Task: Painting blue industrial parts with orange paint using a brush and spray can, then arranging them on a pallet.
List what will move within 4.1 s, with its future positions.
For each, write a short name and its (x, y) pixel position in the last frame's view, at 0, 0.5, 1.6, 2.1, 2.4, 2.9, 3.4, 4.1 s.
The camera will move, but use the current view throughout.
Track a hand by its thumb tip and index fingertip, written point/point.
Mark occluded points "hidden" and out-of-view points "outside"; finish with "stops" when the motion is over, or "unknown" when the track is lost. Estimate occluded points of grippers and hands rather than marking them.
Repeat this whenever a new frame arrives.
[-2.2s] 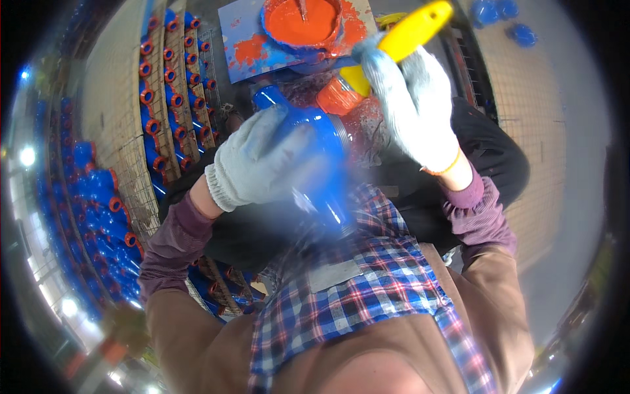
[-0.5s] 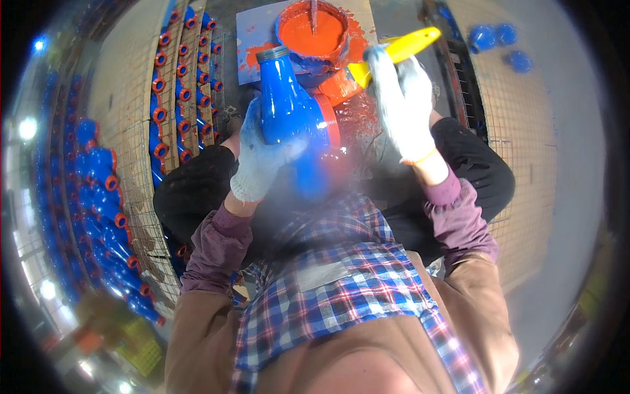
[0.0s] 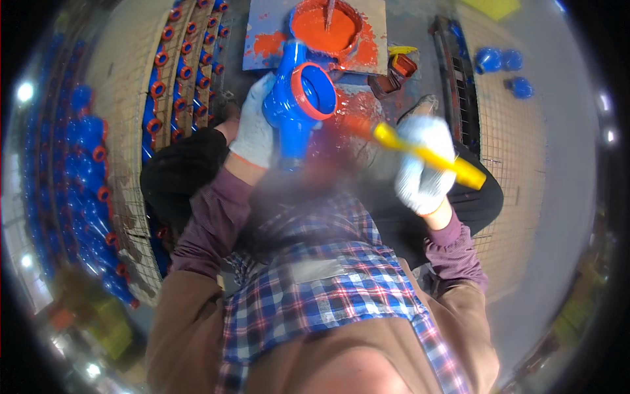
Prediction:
yellow-handled paintbrush: (404, 146) (380, 53) (401, 109) (389, 107) (423, 108) (426, 69) (364, 66) (402, 109)
blue valve body casting: (297, 101) (300, 121) (302, 160) (289, 137) (306, 113) (311, 124) (310, 132) (301, 159)
left hand: (264, 73)/(298, 73) (287, 149)/(295, 93) (270, 136)/(285, 132) (299, 130)/(337, 122) (256, 94)/(291, 86) (295, 83)/(318, 90) (304, 152)/(316, 105) (272, 119)/(301, 126)
right hand: (392, 150)/(394, 134) (384, 34)/(385, 50) (403, 118)/(402, 103) (395, 118)/(396, 102) (427, 118)/(430, 101) (434, 61)/(426, 62) (361, 53)/(366, 58) (400, 112)/(400, 100)

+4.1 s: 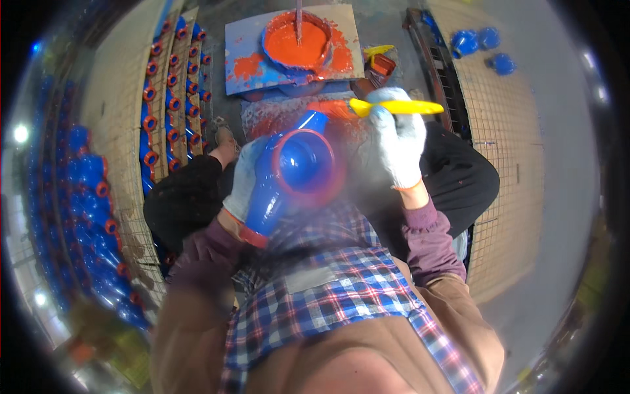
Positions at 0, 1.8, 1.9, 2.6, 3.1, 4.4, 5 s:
yellow-handled paintbrush: (376, 108) (385, 97) (382, 120) (370, 111) (370, 131) (387, 98) (241, 72)
blue valve body casting: (290, 172) (287, 141) (288, 146) (306, 152) (296, 161) (205, 114) (227, 120)
left hand: (256, 138)/(287, 141) (280, 161)/(290, 118) (290, 169)/(293, 120) (292, 166)/(310, 125) (306, 138)/(316, 131) (174, 114)/(226, 88) (176, 111)/(214, 91)
right hand: (375, 111)/(372, 99) (382, 98)/(385, 87) (369, 123)/(376, 107) (354, 119)/(365, 110) (368, 134)/(371, 124) (388, 105)/(386, 90) (249, 84)/(235, 64)

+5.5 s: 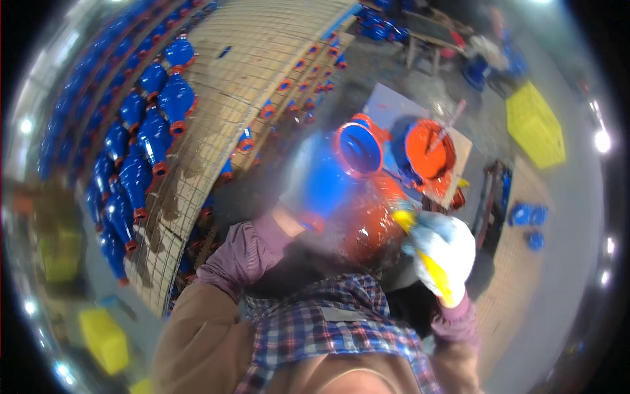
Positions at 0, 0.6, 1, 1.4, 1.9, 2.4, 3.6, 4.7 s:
yellow-handled paintbrush: (415, 236) (461, 194) (464, 205) (497, 221) (508, 208) (521, 215) (459, 219) (442, 170)
blue valve body casting: (340, 167) (234, 68) (196, 67) hidden hidden hidden (209, 67) (209, 67)
blue valve body casting: (521, 215) (521, 215) (521, 215) (521, 215) (521, 215) (524, 221) (390, 199) (369, 198)
left hand: (332, 147)/(349, 141) (248, 62)/(223, 56) (214, 65)/(193, 55) (283, 90)/(283, 66) (386, 182)/(403, 166) (390, 188)/(404, 175) (369, 163)/(406, 178) (341, 193)/(359, 172)
right hand: (410, 248)/(407, 233) (463, 205)/(467, 194) (455, 212)/(464, 201) (491, 227)/(506, 212) (499, 215)/(504, 210) (512, 223)/(516, 216) (486, 230)/(466, 213) (437, 166)/(442, 167)

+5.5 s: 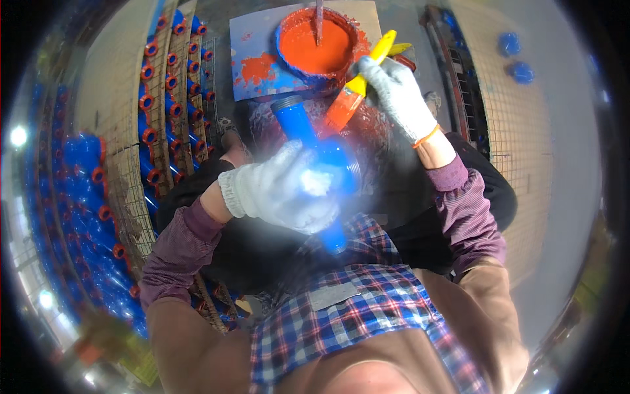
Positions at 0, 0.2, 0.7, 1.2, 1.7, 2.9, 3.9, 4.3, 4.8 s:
yellow-handled paintbrush: (358, 84) (347, 84) (407, 127) (391, 160) (434, 89) (411, 117) (414, 104) (439, 168) (416, 204)
blue valve body casting: (320, 169) (322, 171) (304, 151) (297, 122) (301, 132) (310, 181) (327, 186) (312, 170) (307, 156)
left hand: (313, 195)/(338, 206) (313, 198)/(338, 203) (319, 178)/(296, 117) (240, 88)/(287, 83) (312, 138)/(306, 110) (288, 159)/(302, 157) (341, 217)/(312, 142) (330, 189)/(292, 135) (269, 151)/(308, 132)
right hand: (361, 60)/(359, 82) (341, 73)/(342, 74) (389, 130)/(387, 110) (382, 179)/(379, 166) (446, 82)/(431, 80) (408, 121)/(404, 106) (422, 91)/(408, 93) (418, 169)/(428, 150) (410, 215)/(410, 204)

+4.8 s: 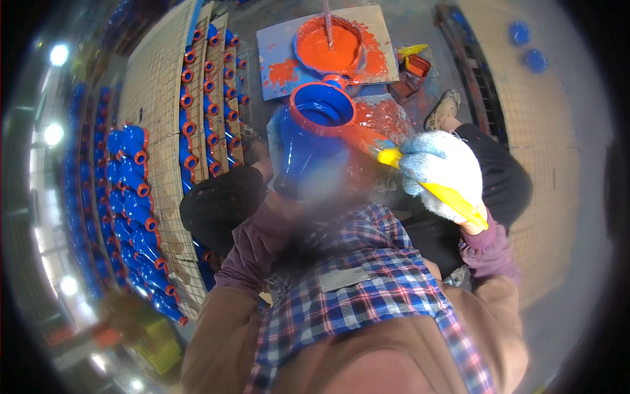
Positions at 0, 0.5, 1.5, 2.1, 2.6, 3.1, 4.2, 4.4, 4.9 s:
yellow-handled paintbrush: (408, 169) (460, 130) (393, 62) (379, 85) (415, 112) (408, 101) (433, 104) (417, 109) (415, 102)
blue valve body casting: (313, 133) (321, 138) (329, 149) (332, 156) (325, 170) (309, 155) (316, 150) (314, 156) (325, 180)
left hand: (282, 129)/(318, 117) (288, 118)/(332, 110) (341, 171)/(337, 127) (332, 181)/(332, 132) (286, 144)/(325, 143) (294, 134)/(351, 128) (312, 166)/(317, 126) (312, 170)/(319, 127) (302, 146)/(325, 140)
right hand: (406, 182)/(401, 167) (466, 137)/(466, 121) (388, 44)/(401, 53) (370, 90)/(379, 86) (417, 118)/(416, 102) (420, 112)/(417, 92) (437, 99)/(435, 92) (416, 103)/(417, 92) (422, 99)/(420, 85)

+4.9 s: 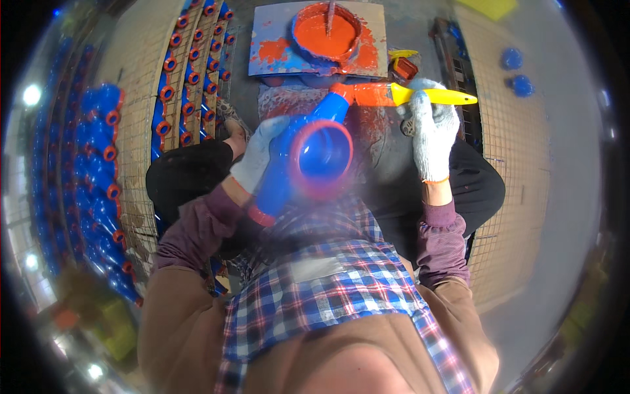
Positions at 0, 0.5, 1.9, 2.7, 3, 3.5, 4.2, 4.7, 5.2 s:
yellow-handled paintbrush: (406, 96) (429, 118) (383, 56) (356, 48) (471, 42) (504, 61) (482, 49) (488, 51) (424, 30)
blue valve body casting: (305, 158) (289, 89) (120, 51) (98, 77) (99, 74) (100, 68) stops
blue valve body casting: (511, 59) (511, 59) (511, 59) (511, 59) (511, 59) (511, 59) (496, 59) (439, 91) (293, 90)
left hand: (286, 122)/(308, 120) (249, 77)/(304, 70) (129, 38)/(118, 46) (99, 52)/(91, 53) (143, 35)/(138, 17) (168, 112)/(157, 105) (166, 137)/(157, 134) (259, 86)/(258, 64) (259, 59)/(326, 68)
right hand: (414, 94)/(413, 81) (434, 124)/(440, 109) (378, 57)/(383, 63) (353, 59)/(339, 34) (457, 60)/(454, 38) (498, 71)/(498, 68) (478, 64)/(482, 69) (470, 92)/(482, 77) (438, 23)/(411, 19)

